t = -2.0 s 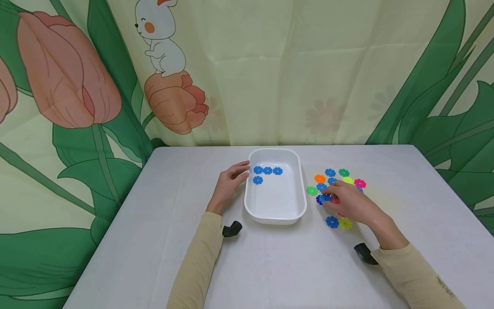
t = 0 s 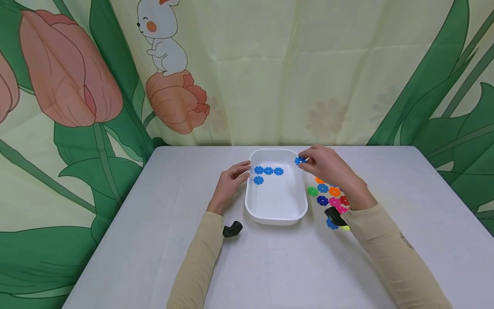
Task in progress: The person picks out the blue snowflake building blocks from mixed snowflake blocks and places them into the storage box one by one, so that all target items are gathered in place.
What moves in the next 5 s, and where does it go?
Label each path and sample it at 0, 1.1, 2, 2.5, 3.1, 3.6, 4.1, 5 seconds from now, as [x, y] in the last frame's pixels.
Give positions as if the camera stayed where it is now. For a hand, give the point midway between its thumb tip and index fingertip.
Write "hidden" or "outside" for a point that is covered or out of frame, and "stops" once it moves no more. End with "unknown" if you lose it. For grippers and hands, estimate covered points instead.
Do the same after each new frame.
blue snowflake block: [300, 160] [276, 158] [267, 168] [269, 175] [269, 179] stops
right hand: [303, 164] [277, 161] [269, 169] [271, 177] [271, 181] stops

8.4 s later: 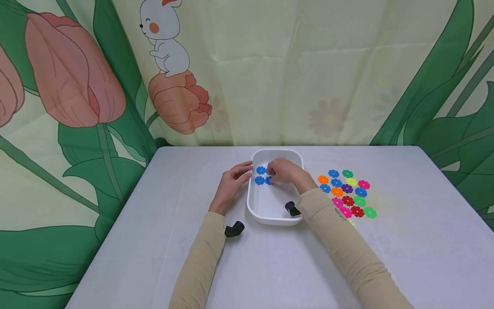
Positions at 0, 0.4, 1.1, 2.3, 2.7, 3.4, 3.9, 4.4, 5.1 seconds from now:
right hand: [271, 179] [271, 173] [286, 163] [338, 210] [339, 222] [337, 228] [336, 227] [336, 227] [332, 226]

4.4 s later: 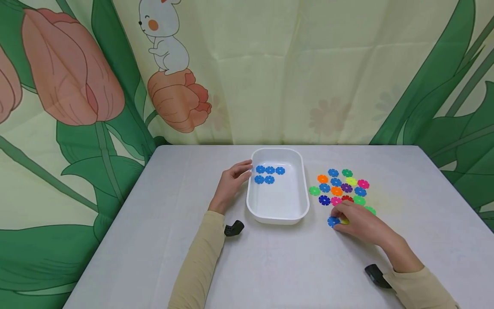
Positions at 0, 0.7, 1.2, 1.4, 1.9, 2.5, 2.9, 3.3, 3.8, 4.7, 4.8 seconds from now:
blue snowflake block: [333, 221] [332, 219] [333, 220] [333, 219] [335, 215] [334, 194] [327, 183] [320, 178] [314, 168] [289, 158] [287, 158]
right hand: [335, 227] [331, 225] [332, 226] [332, 225] [334, 220] [335, 197] [328, 187] [322, 181] [315, 170] [291, 161] [289, 161]

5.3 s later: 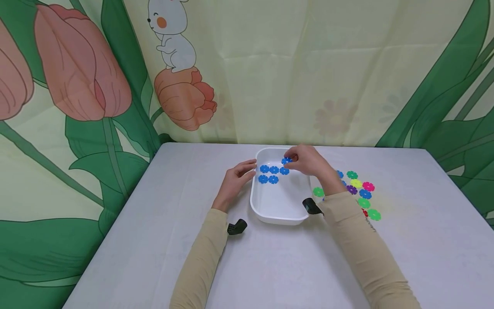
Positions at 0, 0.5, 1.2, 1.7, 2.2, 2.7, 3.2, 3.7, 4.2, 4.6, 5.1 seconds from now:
blue snowflake block: [287, 160] [283, 162] [280, 168] [280, 172] [282, 177] stops
right hand: [288, 163] [285, 164] [283, 169] [283, 174] [285, 180] [285, 181] [286, 181] [286, 181] [284, 173] [297, 160] [327, 171]

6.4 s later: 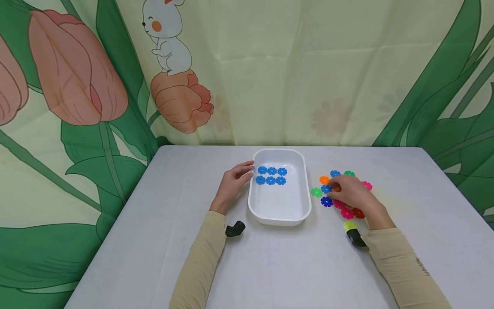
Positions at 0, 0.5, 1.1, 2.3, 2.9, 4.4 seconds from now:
blue snowflake block: [326, 189] [326, 189] [326, 189] [327, 189] [327, 188] [312, 163]
right hand: [331, 192] [330, 192] [328, 191] [328, 191] [328, 191] [312, 166]

